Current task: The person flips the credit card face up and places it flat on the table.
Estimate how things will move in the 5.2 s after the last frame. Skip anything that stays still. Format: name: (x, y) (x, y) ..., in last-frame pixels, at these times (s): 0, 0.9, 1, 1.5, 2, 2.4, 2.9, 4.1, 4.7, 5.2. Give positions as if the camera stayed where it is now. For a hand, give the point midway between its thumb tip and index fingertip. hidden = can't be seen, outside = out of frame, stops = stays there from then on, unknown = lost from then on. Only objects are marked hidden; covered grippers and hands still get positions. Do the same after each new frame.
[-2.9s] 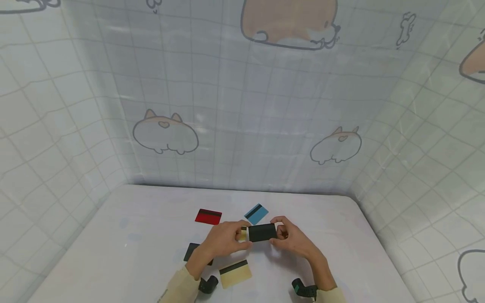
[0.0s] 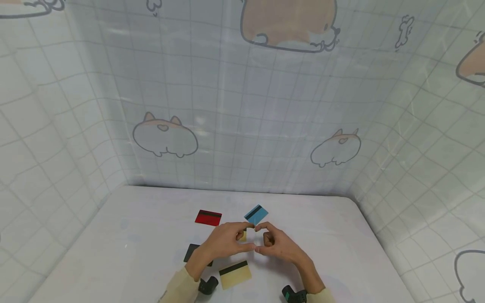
black credit card: (255, 235) (256, 240) (256, 240) (256, 239) (261, 237) (264, 240) (266, 246) (266, 248) (266, 250) (267, 254)
left hand: (249, 240) (248, 239) (248, 238) (247, 238) (247, 239) (248, 241) (247, 250) (245, 253) (246, 256) (245, 261)
right hand: (249, 241) (249, 249) (250, 248) (252, 247) (261, 244) (264, 246) (267, 250) (267, 250) (267, 253) (268, 257)

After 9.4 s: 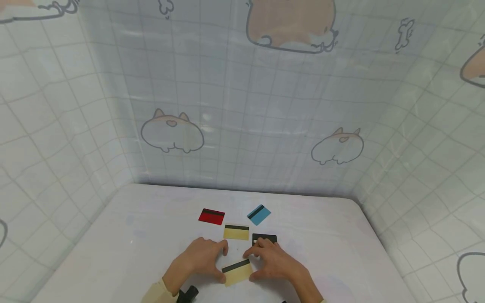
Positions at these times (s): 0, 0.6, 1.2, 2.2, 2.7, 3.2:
gold credit card: (237, 272) (239, 271) (239, 268) (241, 262) (241, 257) (242, 252)
left hand: (218, 271) (220, 273) (220, 273) (222, 266) (224, 259) (223, 253)
right hand: (239, 272) (240, 273) (241, 271) (241, 266) (243, 261) (246, 256)

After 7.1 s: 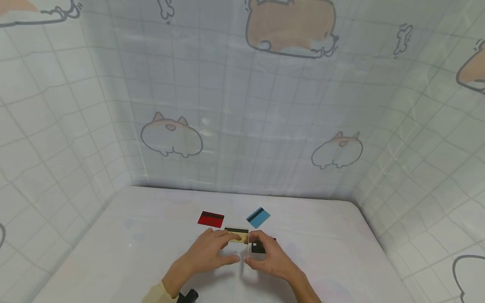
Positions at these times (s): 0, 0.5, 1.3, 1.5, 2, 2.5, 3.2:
left hand: (233, 251) (231, 256) (231, 254) (230, 254) (231, 251) (231, 253) (223, 256)

